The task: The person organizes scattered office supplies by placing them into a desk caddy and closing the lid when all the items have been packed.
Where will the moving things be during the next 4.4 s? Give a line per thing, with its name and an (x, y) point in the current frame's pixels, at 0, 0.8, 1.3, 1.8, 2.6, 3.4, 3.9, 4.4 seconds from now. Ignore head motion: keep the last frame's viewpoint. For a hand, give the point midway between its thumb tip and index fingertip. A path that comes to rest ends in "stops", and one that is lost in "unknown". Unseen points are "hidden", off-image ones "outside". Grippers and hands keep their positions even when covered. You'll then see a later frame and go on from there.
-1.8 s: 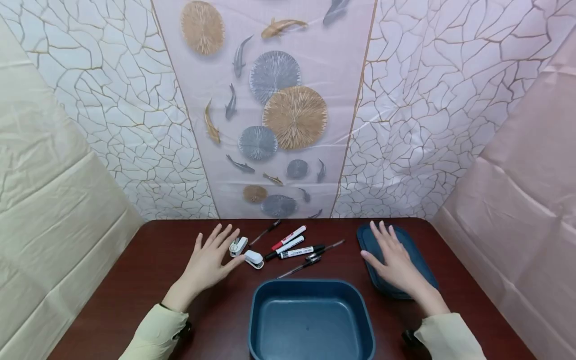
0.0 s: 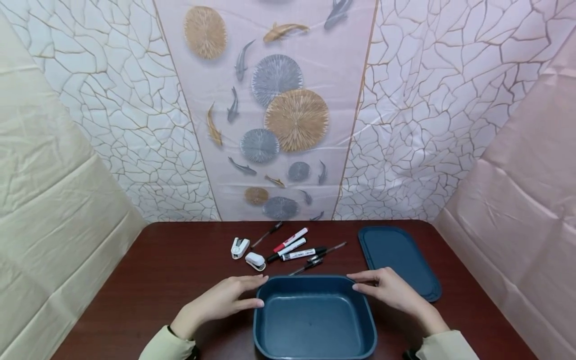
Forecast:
left hand: (273, 287) (273, 288) (268, 266) (253, 235) (246, 232) (245, 242) stops
right hand: (355, 278) (358, 289) stops

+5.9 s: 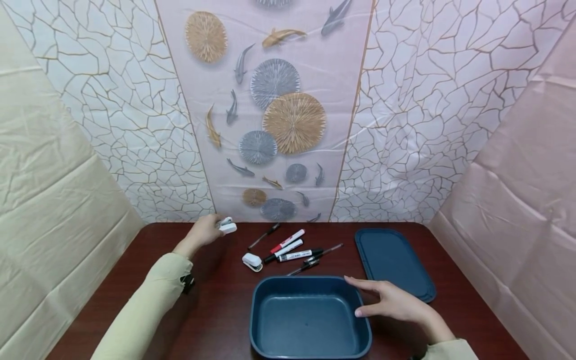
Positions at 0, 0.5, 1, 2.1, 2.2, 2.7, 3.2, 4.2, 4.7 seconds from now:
small white stapler: (226, 226) (223, 205) (234, 202) (281, 232) (284, 239) (287, 267) (290, 289) (285, 305) (285, 306)
left hand: (232, 225) (230, 204) (241, 202) (288, 229) (291, 235) (294, 264) (297, 283) (288, 300) (287, 301)

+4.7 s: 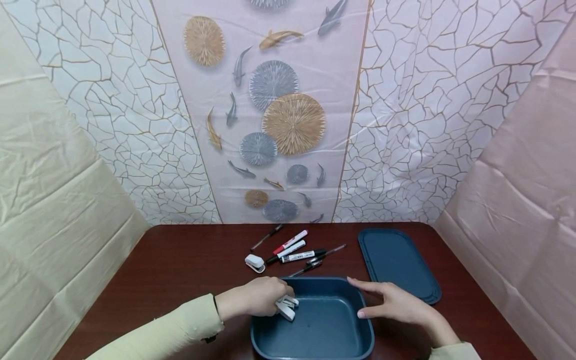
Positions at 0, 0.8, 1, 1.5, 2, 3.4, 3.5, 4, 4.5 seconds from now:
left hand: (288, 303) (287, 304) (288, 305) (291, 304) (312, 286) (268, 231) (266, 231) (265, 240) (267, 246)

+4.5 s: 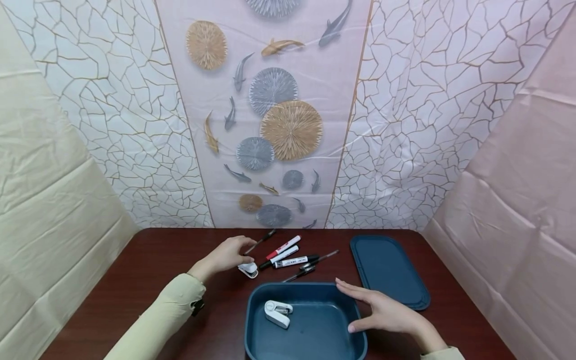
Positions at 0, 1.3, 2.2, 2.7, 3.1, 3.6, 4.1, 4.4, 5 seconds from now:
small white stapler: (248, 269) (248, 268) (249, 268) (249, 264) (248, 254) (245, 233) (241, 216) (246, 217) (274, 230)
left hand: (261, 251) (257, 263) (257, 270) (257, 265) (256, 256) (254, 235) (249, 220) (253, 220) (281, 233)

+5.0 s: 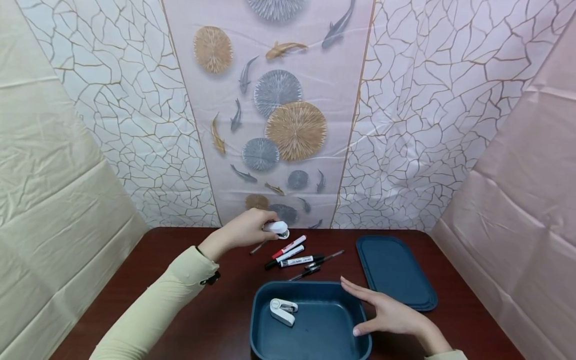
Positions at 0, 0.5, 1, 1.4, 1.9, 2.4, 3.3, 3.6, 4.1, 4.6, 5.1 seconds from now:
small white stapler: (278, 229) (298, 255) (308, 274) (325, 289) (335, 299) (333, 300) (334, 309) (334, 310) (333, 312) (330, 312) (328, 311)
left hand: (286, 232) (305, 257) (315, 276) (330, 290) (339, 299) (336, 300) (336, 308) (336, 310) (335, 311) (333, 307) (346, 294)

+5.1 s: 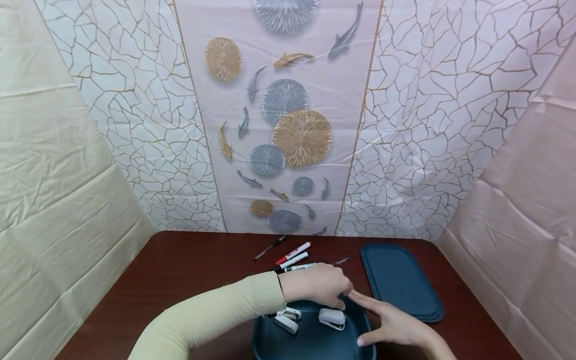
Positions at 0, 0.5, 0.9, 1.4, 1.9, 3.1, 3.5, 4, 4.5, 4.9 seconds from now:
left hand: (350, 301) (342, 287) (329, 273) (320, 262) (302, 242) (282, 242) (281, 248) (278, 248) stops

